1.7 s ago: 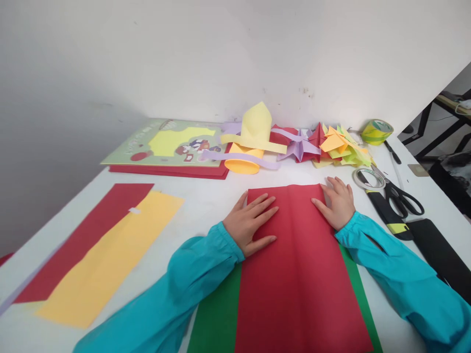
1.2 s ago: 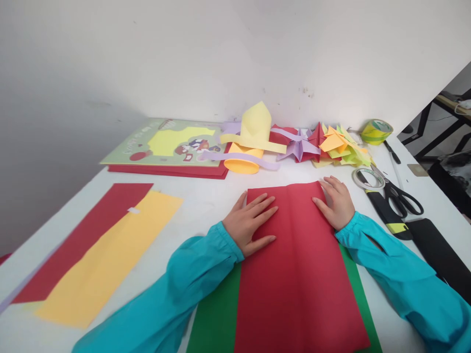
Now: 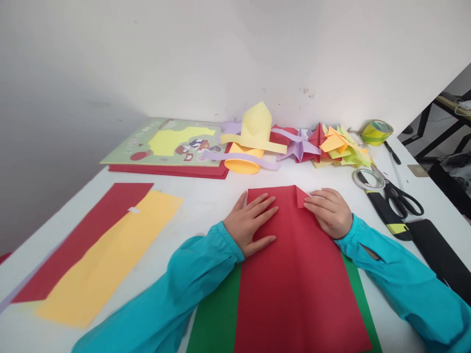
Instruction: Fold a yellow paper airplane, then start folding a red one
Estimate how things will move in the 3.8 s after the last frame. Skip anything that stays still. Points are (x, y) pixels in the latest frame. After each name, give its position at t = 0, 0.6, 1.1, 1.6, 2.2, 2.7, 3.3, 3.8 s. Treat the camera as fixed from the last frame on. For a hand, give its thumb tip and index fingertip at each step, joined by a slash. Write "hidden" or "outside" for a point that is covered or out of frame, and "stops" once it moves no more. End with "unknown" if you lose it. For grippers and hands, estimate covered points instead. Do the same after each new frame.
left hand: (274, 236)/(279, 208) (274, 236)/(279, 207) (285, 221)/(287, 205) (277, 202)/(277, 191) (280, 213)/(292, 202) (281, 219)/(293, 214) (276, 211)/(286, 205) (265, 197)/(248, 191)
right hand: (315, 209)/(301, 207) (306, 225)/(295, 224) (310, 220)/(294, 212) (308, 219)/(293, 210) (306, 223)/(295, 218) (300, 232)/(293, 222) (299, 233)/(293, 224) (299, 234)/(294, 227)

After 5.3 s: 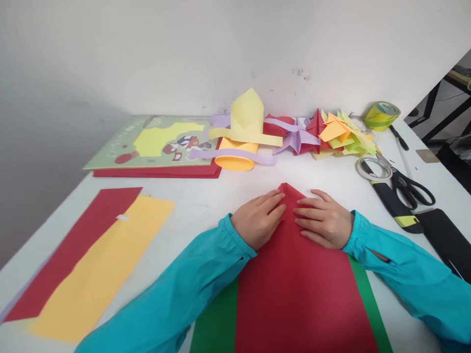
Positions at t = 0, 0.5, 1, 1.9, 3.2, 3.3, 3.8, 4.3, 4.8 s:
left hand: (282, 214)/(288, 208) (285, 222)/(289, 217) (284, 230)/(289, 223) (283, 231)/(290, 222) (282, 231)/(290, 224) (282, 232)/(290, 224) (282, 232)/(290, 223) stops

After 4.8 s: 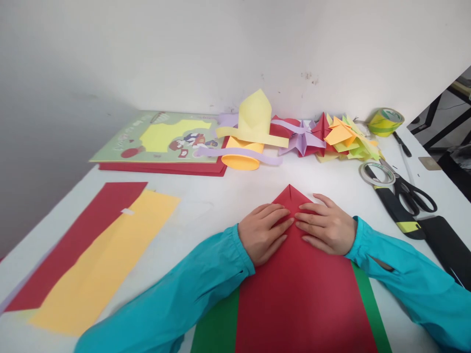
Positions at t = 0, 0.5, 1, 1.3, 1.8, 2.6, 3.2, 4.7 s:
left hand: (286, 234)/(295, 220) (286, 233)/(295, 221) (286, 233)/(296, 221) (286, 233)/(296, 221) (286, 233)/(296, 221) (290, 242)/(296, 221) stops
right hand: (302, 237)/(294, 226) (302, 237)/(294, 227) (302, 238)/(294, 227) (302, 237)/(294, 227) (302, 237)/(294, 226) (303, 230)/(294, 205) (293, 232)/(289, 195) (296, 227)/(290, 197)

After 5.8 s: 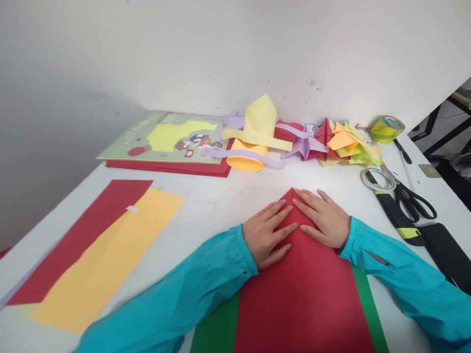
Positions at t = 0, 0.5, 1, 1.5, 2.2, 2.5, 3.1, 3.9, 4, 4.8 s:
right hand: (300, 227)/(292, 201) (300, 227)/(292, 201) (300, 227)/(292, 201) (299, 226)/(293, 200) (300, 226)/(292, 200) (299, 226)/(292, 200) (289, 228)/(288, 198) (287, 215)/(290, 189) (286, 214)/(290, 189) (297, 204)/(292, 186)

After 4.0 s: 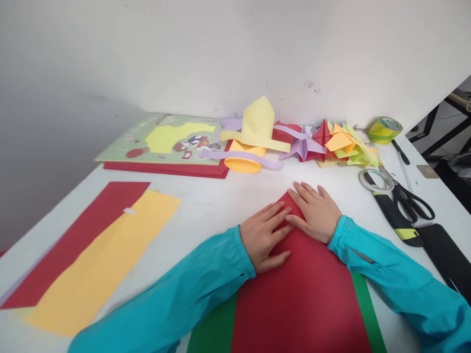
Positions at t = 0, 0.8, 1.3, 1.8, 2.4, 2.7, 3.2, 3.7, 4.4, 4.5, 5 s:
right hand: (284, 216)/(288, 190) (295, 205)/(290, 187) stops

